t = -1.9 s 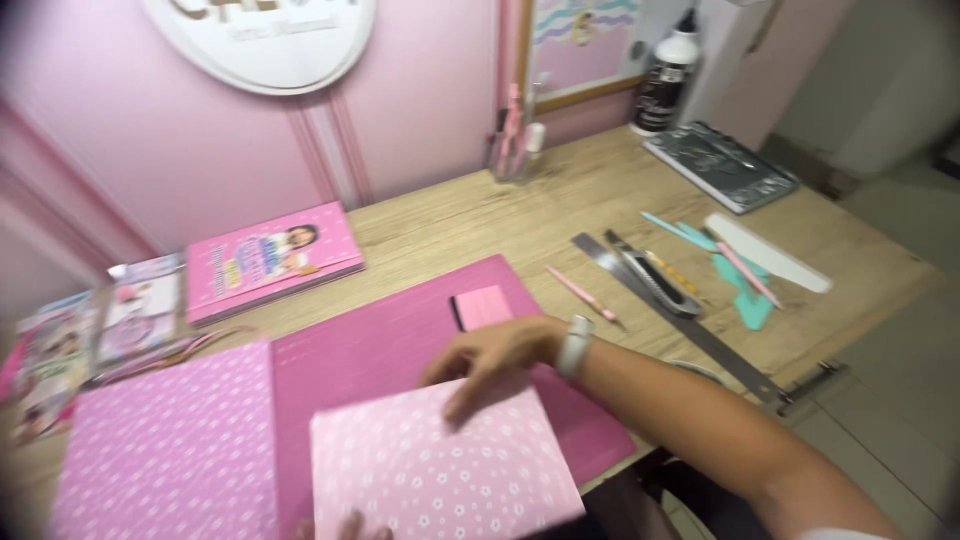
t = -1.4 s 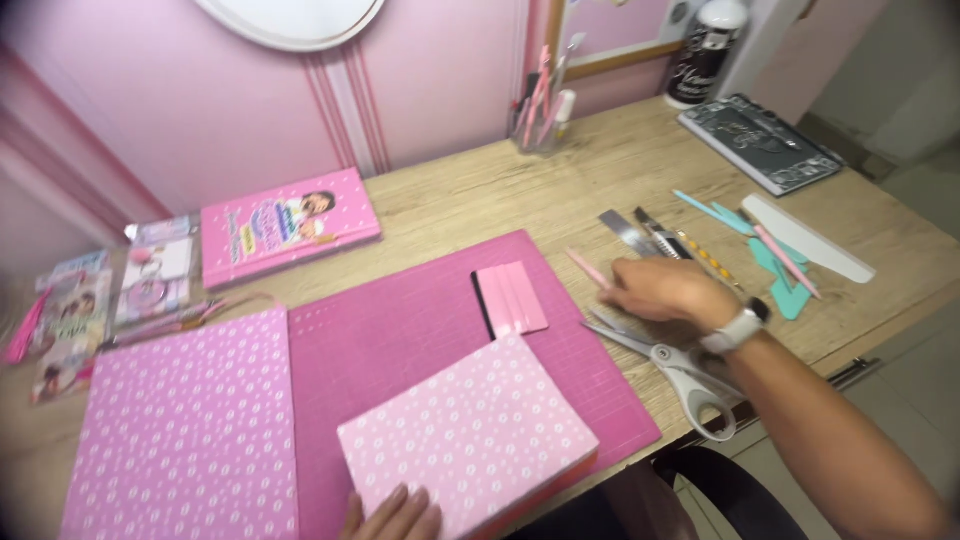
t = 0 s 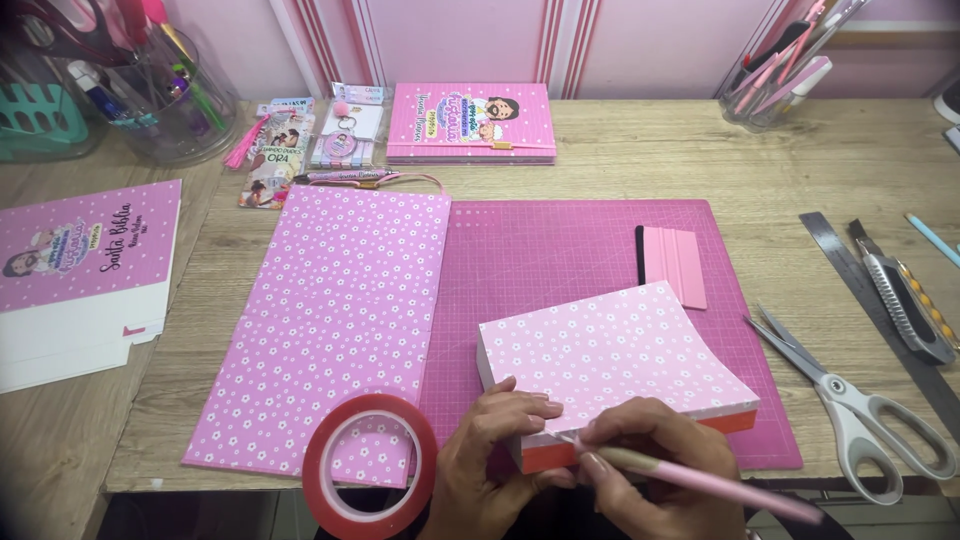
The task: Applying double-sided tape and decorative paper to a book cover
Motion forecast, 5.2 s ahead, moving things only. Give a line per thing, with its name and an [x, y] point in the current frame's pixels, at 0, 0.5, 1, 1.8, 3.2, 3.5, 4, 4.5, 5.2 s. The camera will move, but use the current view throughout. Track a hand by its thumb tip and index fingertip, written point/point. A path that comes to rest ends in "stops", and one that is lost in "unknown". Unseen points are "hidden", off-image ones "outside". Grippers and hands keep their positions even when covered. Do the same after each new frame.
pink craft pick tool: [690, 478] [688, 469] [680, 451] [668, 440] [664, 434] [659, 446] [657, 437] [663, 439] [650, 462]
right hand: [586, 455]/[589, 442] [584, 457]/[585, 451] [587, 453]/[590, 444] [578, 461]/[570, 446] [577, 462]/[577, 454] [568, 468]/[567, 451] [562, 461]/[564, 449] [574, 459]/[576, 457] [563, 467]/[562, 455]

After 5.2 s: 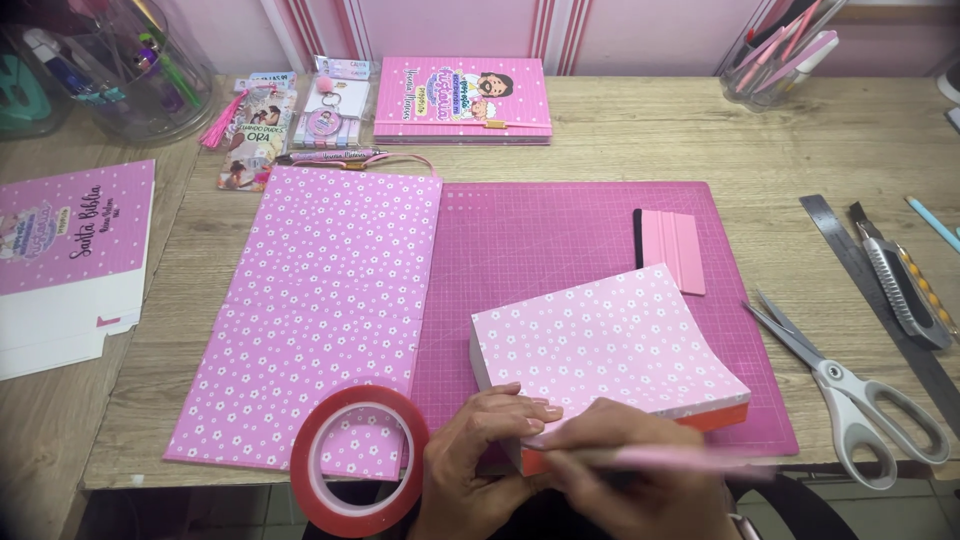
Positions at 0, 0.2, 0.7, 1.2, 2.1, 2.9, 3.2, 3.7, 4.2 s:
pink craft pick tool: [654, 459] [697, 454] [682, 442] [665, 431] [662, 480] [568, 485] [584, 482] [564, 477] [631, 503]
red tape liner strip: [639, 436] [639, 436] [639, 436] [639, 436] [639, 436] [641, 444] [645, 443] [646, 443] [663, 436]
right hand: [559, 458]/[558, 446] [582, 453]/[582, 440] [578, 446]/[576, 436] [573, 449]/[569, 440] [598, 468]/[575, 438] [548, 461]/[532, 464] [562, 472]/[554, 455] [557, 454]/[539, 444] [620, 463]/[600, 469]

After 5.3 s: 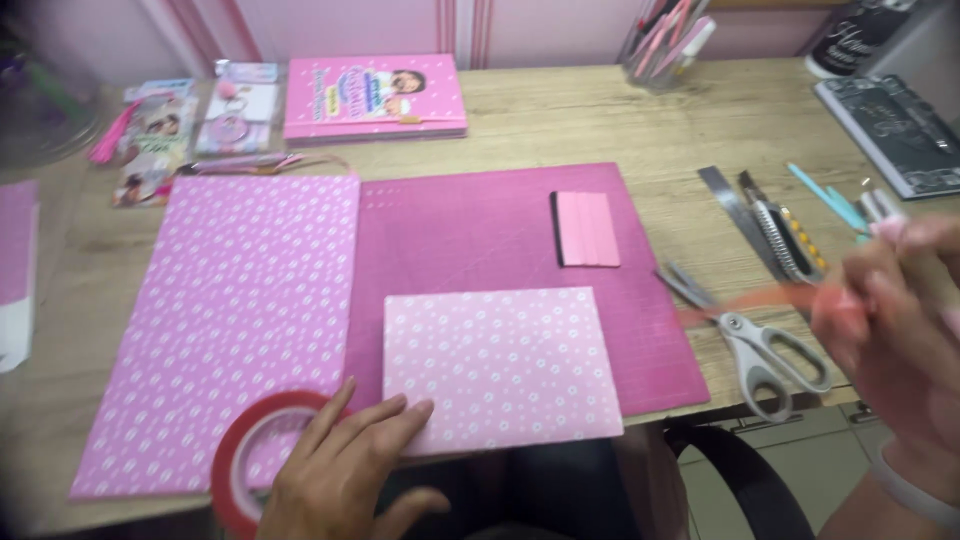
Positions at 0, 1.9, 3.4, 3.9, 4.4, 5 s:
light pink floral book block: [499, 368] [492, 371] [492, 371] [492, 371] [496, 360] [481, 319]
pink craft pick tool: [905, 255] [728, 261] stops
red double-sided tape roll: [282, 462] [266, 473] hidden hidden [391, 503] [368, 517]
left hand: [458, 489]/[423, 411] [304, 538]/[289, 506] unknown
right hand: [870, 290]/[899, 251] [724, 263]/[729, 271] [471, 520]/[481, 502] [557, 529]/[570, 523] [562, 520]/[618, 427] [583, 431]/[590, 430]

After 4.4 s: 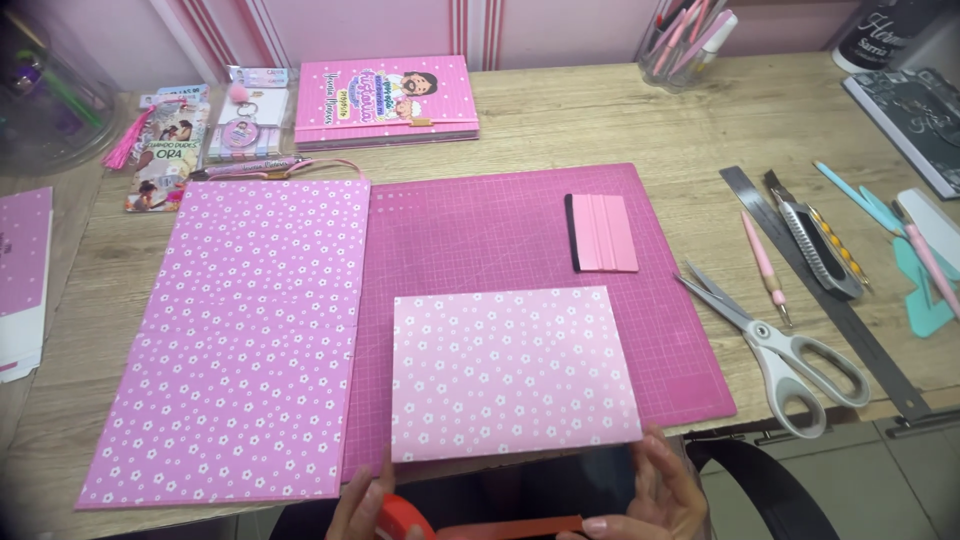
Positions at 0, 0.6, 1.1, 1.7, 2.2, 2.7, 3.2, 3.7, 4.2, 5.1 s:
light pink floral book block: [510, 372] [494, 330] stops
red double-sided tape roll: [401, 521] [375, 539] [346, 530] [348, 521] [350, 521] [349, 522] [347, 529] outside outside outside
left hand: [414, 514]/[377, 483] outside/[429, 514] [447, 522]/[409, 487] [418, 460]/[392, 468] [419, 462]/[395, 466] [418, 463]/[395, 466] [426, 463]/[408, 470] [430, 495]/[408, 513] [416, 452]/[394, 473] [402, 434]/[377, 460]
right hand: outside/[639, 444] [603, 451]/[610, 450] [628, 399]/[644, 393] [628, 384]/[692, 387] [628, 382]/[691, 389] [626, 380]/[688, 387] [623, 377]/[679, 382] [624, 376]/[637, 364] [621, 376]/[632, 365] [595, 390]/[597, 382]

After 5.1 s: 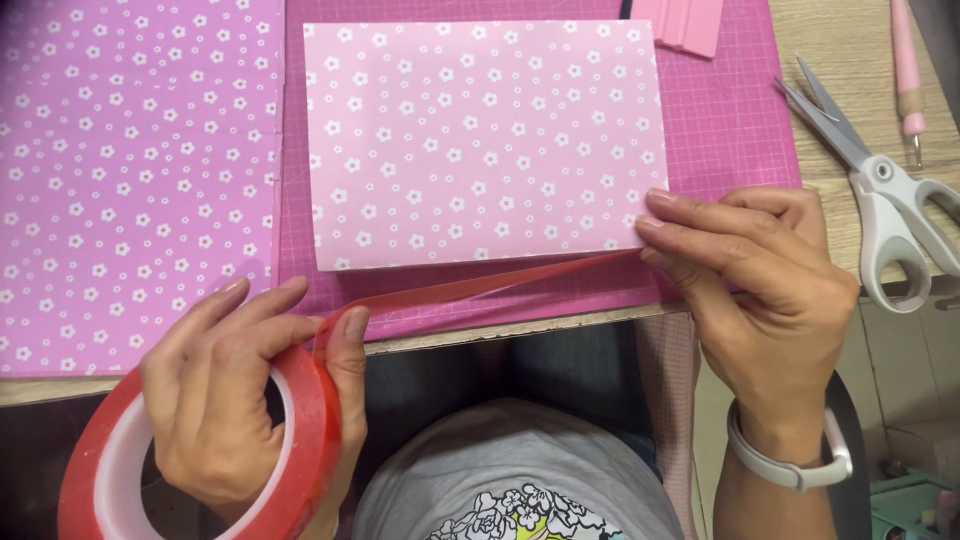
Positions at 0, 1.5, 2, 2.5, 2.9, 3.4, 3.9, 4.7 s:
light pink floral book block: [486, 143] [484, 141] [476, 145] [474, 144] [470, 144] [461, 147] [446, 146] [433, 147]
red double-sided tape roll: [201, 457] [172, 439] [181, 436] [184, 433] [185, 430] [191, 422] [200, 417] [206, 413]
left hand: [351, 293]/[313, 328] [325, 270]/[300, 268] [330, 267]/[304, 268] [327, 266]/[306, 266] [322, 266]/[303, 268] [313, 267]/[298, 269] [309, 267]/[289, 266] [301, 264]/[286, 268]
right hand: [640, 240]/[650, 228] [633, 239]/[649, 222] [570, 240]/[575, 242] [544, 236]/[543, 256] [518, 232]/[519, 258] [465, 231]/[462, 260] [412, 239]/[415, 264] [359, 244]/[359, 269]

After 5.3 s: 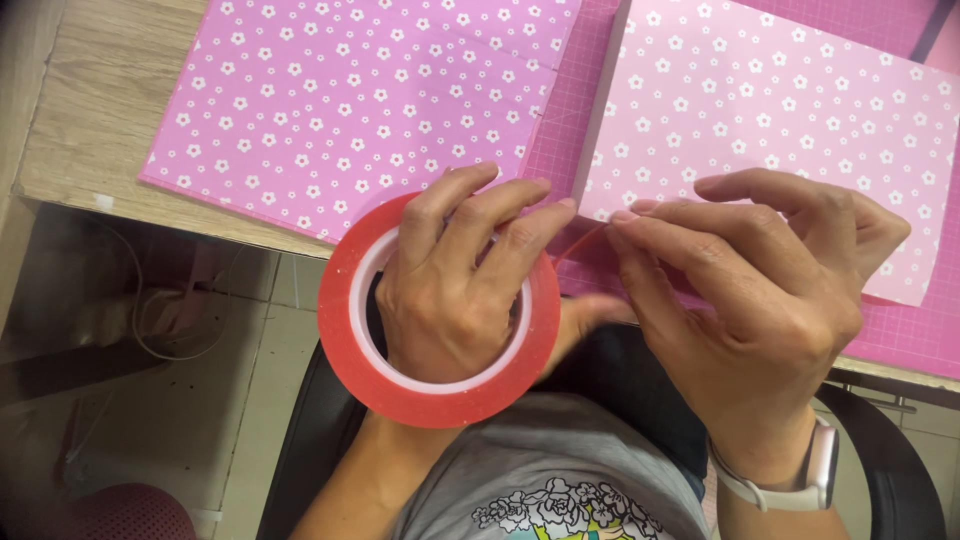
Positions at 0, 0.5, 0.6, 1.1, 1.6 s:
red double-sided tape roll: [438, 306] [415, 292] [414, 293] [421, 295] [402, 299]
left hand: [633, 284]/[566, 201] [556, 199]/[545, 214] [554, 203]/[544, 218] [561, 203]/[534, 188] [558, 213]/[542, 187]
right hand: [630, 197]/[621, 228] [610, 192]/[612, 223] [609, 190]/[610, 222] [581, 195]/[614, 229] [735, 250]/[742, 248]

